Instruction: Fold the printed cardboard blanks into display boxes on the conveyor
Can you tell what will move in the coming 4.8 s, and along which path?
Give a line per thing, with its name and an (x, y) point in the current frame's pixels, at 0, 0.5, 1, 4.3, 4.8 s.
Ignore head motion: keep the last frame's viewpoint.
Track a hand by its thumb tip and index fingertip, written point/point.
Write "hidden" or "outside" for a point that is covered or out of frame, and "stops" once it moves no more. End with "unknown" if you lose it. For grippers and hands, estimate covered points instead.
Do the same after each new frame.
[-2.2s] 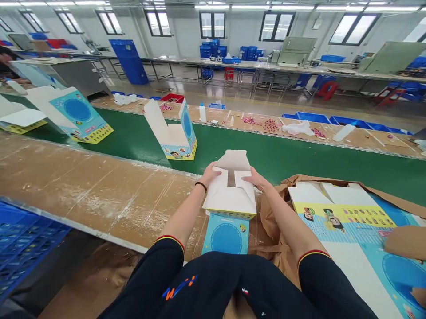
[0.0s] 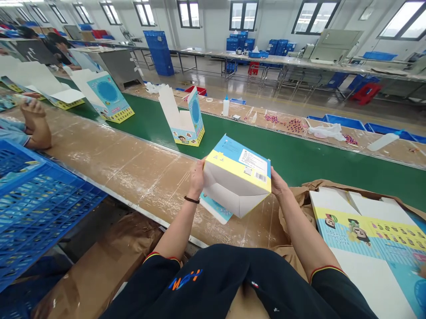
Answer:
blue and yellow printed display box: (237, 177) (257, 126) (262, 139) (169, 145) (169, 145)
blue and yellow printed display box: (373, 244) (373, 244) (373, 244) (272, 167) (246, 179)
left hand: (198, 158)/(209, 160) (210, 193)/(209, 189) (208, 204)/(205, 195) (260, 161)/(259, 165) (199, 141)/(183, 132)
right hand: (265, 163)/(257, 167) (260, 150)/(262, 150) (241, 160)/(246, 147) unknown

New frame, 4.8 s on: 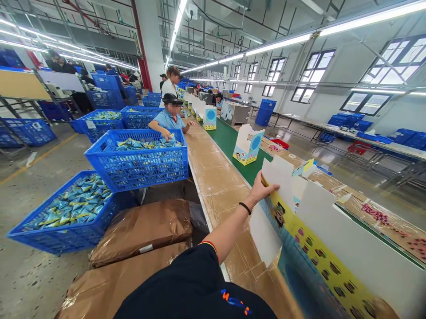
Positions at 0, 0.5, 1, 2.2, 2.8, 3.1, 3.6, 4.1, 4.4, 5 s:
blue and yellow printed display box: (326, 253) (306, 256) (297, 242) (302, 268) (299, 271) (303, 278) (306, 277) (306, 256) (311, 257) (313, 264)
left hand: (280, 184)/(268, 170) (259, 168)/(245, 161) (266, 195)/(271, 189) (272, 226)/(274, 206) (269, 222)/(272, 220) (279, 243)/(276, 228) (278, 230)/(278, 215) (280, 218)/(282, 193) (273, 237)/(276, 209) (262, 201)/(265, 202)

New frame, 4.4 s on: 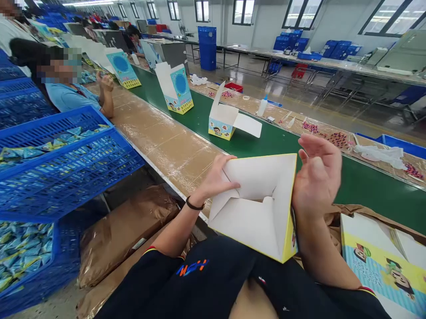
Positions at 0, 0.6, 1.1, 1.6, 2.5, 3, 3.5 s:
blue and yellow printed display box: (256, 204) (262, 206) (256, 181) (276, 172) (309, 152) stops
left hand: (238, 184)/(236, 159) (219, 158)/(225, 157) (217, 183)/(219, 186) (216, 209)/(216, 198) (213, 206)/(210, 197) (216, 207)/(213, 192) (215, 204)/(212, 195)
right hand: (310, 156)/(306, 139) (303, 170)/(293, 178) (249, 202)/(246, 204) (280, 194)/(275, 195) (286, 187)/(290, 179) (339, 262)/(358, 275) (330, 252)/(341, 258)

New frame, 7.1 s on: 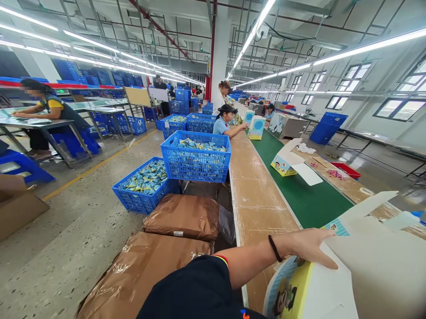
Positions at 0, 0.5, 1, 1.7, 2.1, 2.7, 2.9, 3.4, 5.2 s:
blue and yellow printed display box: (346, 279) (343, 285) outside (331, 279) (329, 274) (333, 274) (346, 270) outside (297, 279)
left hand: (344, 281)/(342, 250) (335, 263)/(346, 248) (327, 314)/(340, 266) (301, 269)/(301, 247) (305, 264)/(297, 242) (298, 258)/(299, 234) (311, 256)/(304, 224) (284, 188)/(304, 197) (260, 288)/(254, 249)

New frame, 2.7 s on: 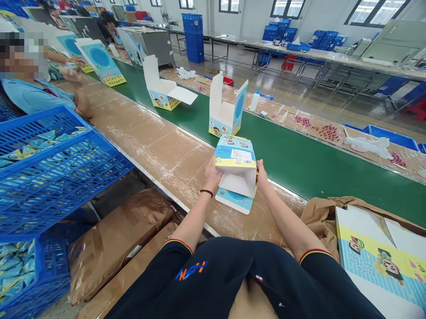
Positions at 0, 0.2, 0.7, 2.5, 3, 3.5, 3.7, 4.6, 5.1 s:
blue and yellow printed display box: (236, 168) (236, 163) (295, 89) (222, 192) (218, 190) (220, 190) (223, 190) (273, 140) (282, 144)
left hand: (224, 171)/(217, 156) (227, 165)/(214, 148) (167, 136)/(192, 130) (211, 216)/(198, 195) (211, 211)/(196, 194) (211, 213)/(196, 197) (210, 216)/(198, 203) (211, 225)/(210, 212) (210, 225)/(211, 215)

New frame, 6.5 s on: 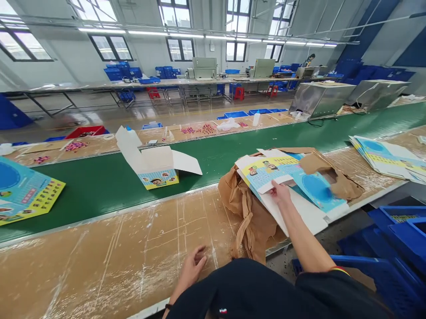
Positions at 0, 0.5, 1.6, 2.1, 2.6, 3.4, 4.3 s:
blue and yellow printed display box: (286, 182) (215, 198) (162, 209) (134, 250) (119, 228) (141, 216) (142, 238)
right hand: (269, 178)/(271, 182) (211, 237)/(216, 241) unknown

